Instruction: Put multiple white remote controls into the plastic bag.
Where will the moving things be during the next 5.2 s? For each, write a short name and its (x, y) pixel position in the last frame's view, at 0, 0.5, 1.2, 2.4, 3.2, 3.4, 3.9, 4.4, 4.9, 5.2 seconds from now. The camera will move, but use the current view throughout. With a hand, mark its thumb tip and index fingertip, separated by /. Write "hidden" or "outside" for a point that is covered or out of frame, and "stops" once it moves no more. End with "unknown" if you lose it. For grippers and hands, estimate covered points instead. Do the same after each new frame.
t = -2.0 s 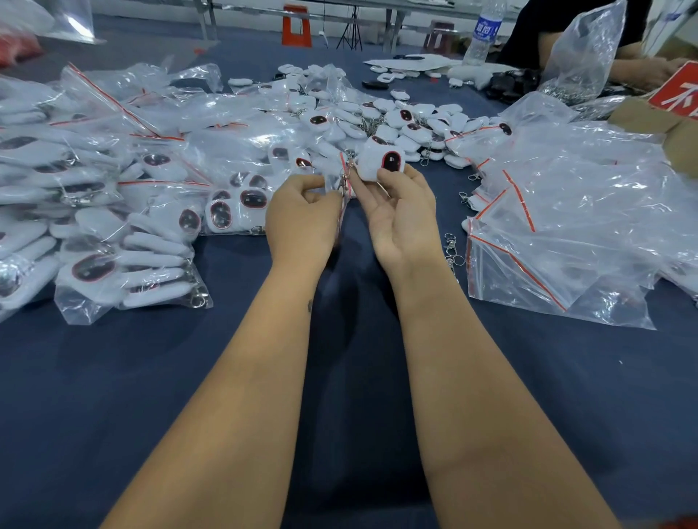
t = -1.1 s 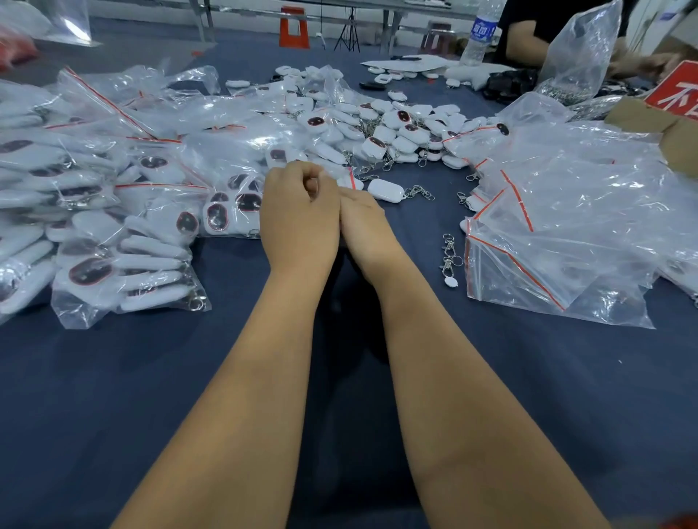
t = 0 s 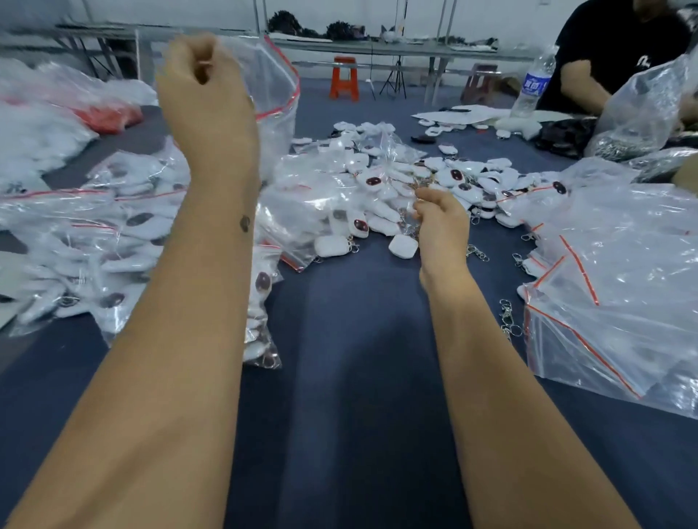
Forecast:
clear zip bag with red seal: (260, 115) (300, 226) (316, 247) (324, 250) stops
white keychain remote control: hidden hidden hidden (422, 239) (378, 243) (382, 248) (389, 244) (394, 252) (394, 255) (395, 260)
white keychain remote control: (404, 247) (404, 247) (404, 247) (404, 247) (405, 265) hidden hidden hidden hidden hidden
left hand: (222, 57)/(229, 57) (339, 210)/(347, 214) (345, 263)/(354, 235) (379, 262)/(395, 262) (368, 261)/(364, 267) (374, 264)/(372, 268) (379, 254)/(387, 254) (383, 253)/(395, 258) (386, 253)/(392, 259) (388, 257)/(392, 261)
right hand: (420, 210)/(413, 192) (411, 206)/(427, 185) (428, 246)/(421, 229) (445, 244)/(442, 230) (402, 277)/(417, 251) (435, 267)/(434, 235) (385, 260)/(385, 251) (388, 258)/(392, 264) (391, 265)/(398, 268) (394, 253)/(390, 251)

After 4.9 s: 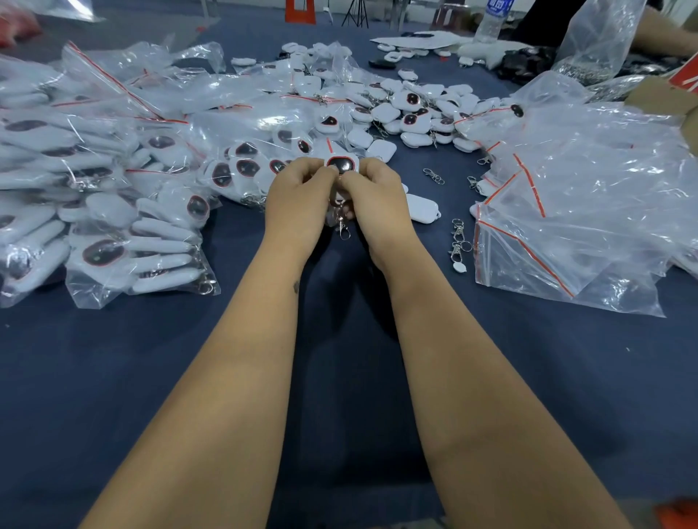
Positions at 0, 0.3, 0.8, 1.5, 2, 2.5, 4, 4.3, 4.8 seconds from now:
white keychain remote control: (341, 171) (343, 177) (343, 176) (338, 178) (344, 164) (353, 156) hidden hidden hidden
white keychain remote control: (421, 209) (421, 209) (421, 209) (421, 209) (421, 209) (421, 209) hidden (400, 180) (384, 165)
white keychain remote control: hidden hidden hidden hidden hidden hidden (381, 185) (410, 172) (410, 172)
left hand: (332, 169)/(339, 176) (336, 173)/(339, 178) (336, 174)/(341, 184) (329, 176)/(332, 185) (293, 159)/(286, 120) (315, 150)/(320, 149) (246, 161)/(259, 152) (282, 168)/(282, 148) (319, 189)/(314, 147)
right hand: (339, 184)/(346, 186) (342, 170)/(338, 168) (346, 173)/(341, 170) (337, 176)/(333, 169) (336, 181)/(349, 159) (334, 169)/(352, 160) (386, 207)/(390, 171) (398, 178)/(394, 156) (360, 174)/(378, 151)

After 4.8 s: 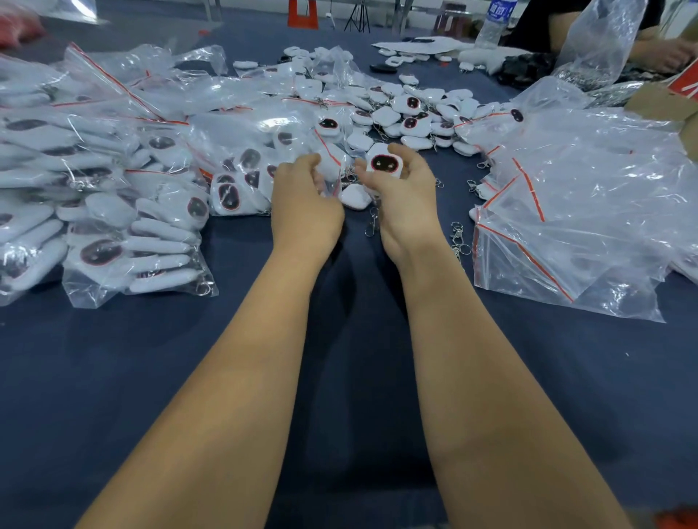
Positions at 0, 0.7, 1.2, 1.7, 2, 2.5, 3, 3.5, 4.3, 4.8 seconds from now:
white keychain remote control: (384, 167) (365, 176) (344, 176) (347, 176) (345, 176) (349, 183) (349, 184) (343, 182) (372, 156) (349, 168)
left hand: (319, 191)/(314, 149) (307, 180)/(329, 160) (334, 174)/(352, 177) (334, 175)/(350, 174) (338, 176)/(350, 182) (341, 175)/(347, 176) (345, 176)/(346, 178) (336, 173)/(346, 179) (324, 181)/(328, 145) (324, 159)/(345, 158)
right hand: (359, 177)/(378, 154) (344, 181)/(360, 156) (341, 192)/(337, 162) (343, 194)/(341, 161) (343, 192)/(339, 163) (351, 188)/(340, 170) (353, 190)/(340, 173) (346, 186)/(333, 169) (372, 155)/(374, 142) (347, 166)/(359, 164)

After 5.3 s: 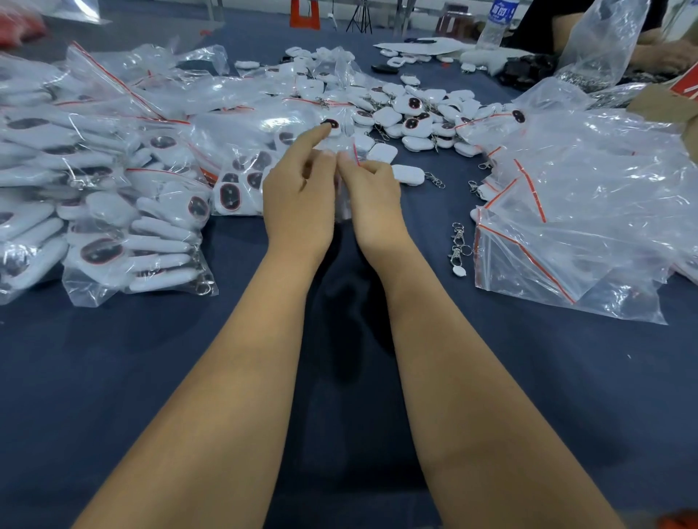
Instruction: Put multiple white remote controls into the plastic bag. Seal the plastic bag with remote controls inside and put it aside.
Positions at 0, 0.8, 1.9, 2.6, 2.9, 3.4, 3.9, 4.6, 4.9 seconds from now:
clear zip bag with red seal: (267, 177) (355, 176) (342, 222) stops
left hand: (324, 155)/(335, 126) (302, 168)/(298, 146) (305, 156)/(324, 156) (288, 152)/(299, 153) (314, 160)/(318, 162) (301, 162)/(303, 161) (297, 156)/(301, 159) (301, 157)/(311, 166) (300, 156)/(312, 164)
right hand: (329, 157)/(316, 177) (417, 150)/(420, 139) (379, 159)/(375, 170) (374, 168)/(379, 157) (372, 168)/(374, 151) (388, 161)/(380, 169) (374, 167)/(373, 170) (365, 176)/(370, 177) (358, 167)/(357, 168)

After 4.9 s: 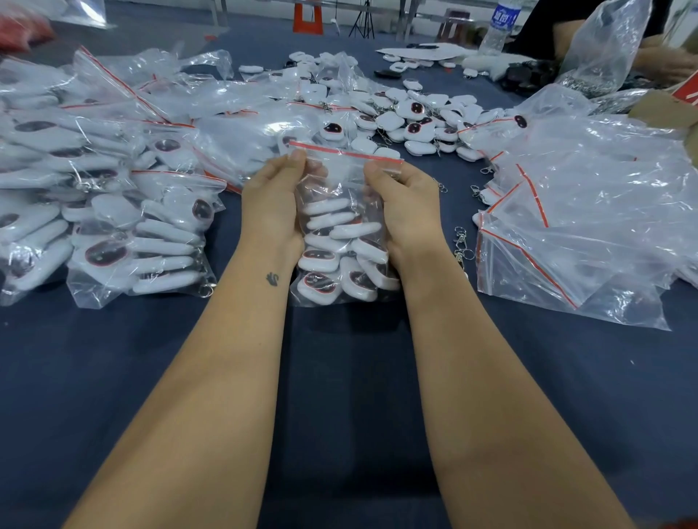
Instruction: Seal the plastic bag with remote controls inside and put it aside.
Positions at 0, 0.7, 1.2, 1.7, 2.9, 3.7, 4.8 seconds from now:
left hand: (303, 160)/(315, 168) (346, 173)/(338, 165) (344, 173)/(345, 177) (338, 172)/(345, 177) (343, 171)/(348, 177) (310, 171)/(326, 172) (341, 170)/(338, 179)
right hand: (361, 172)/(359, 172) (349, 174)/(344, 176) (352, 176)/(349, 175) (348, 176)/(346, 178) (347, 176)/(344, 178) (360, 173)/(356, 176) (352, 177)/(350, 178)

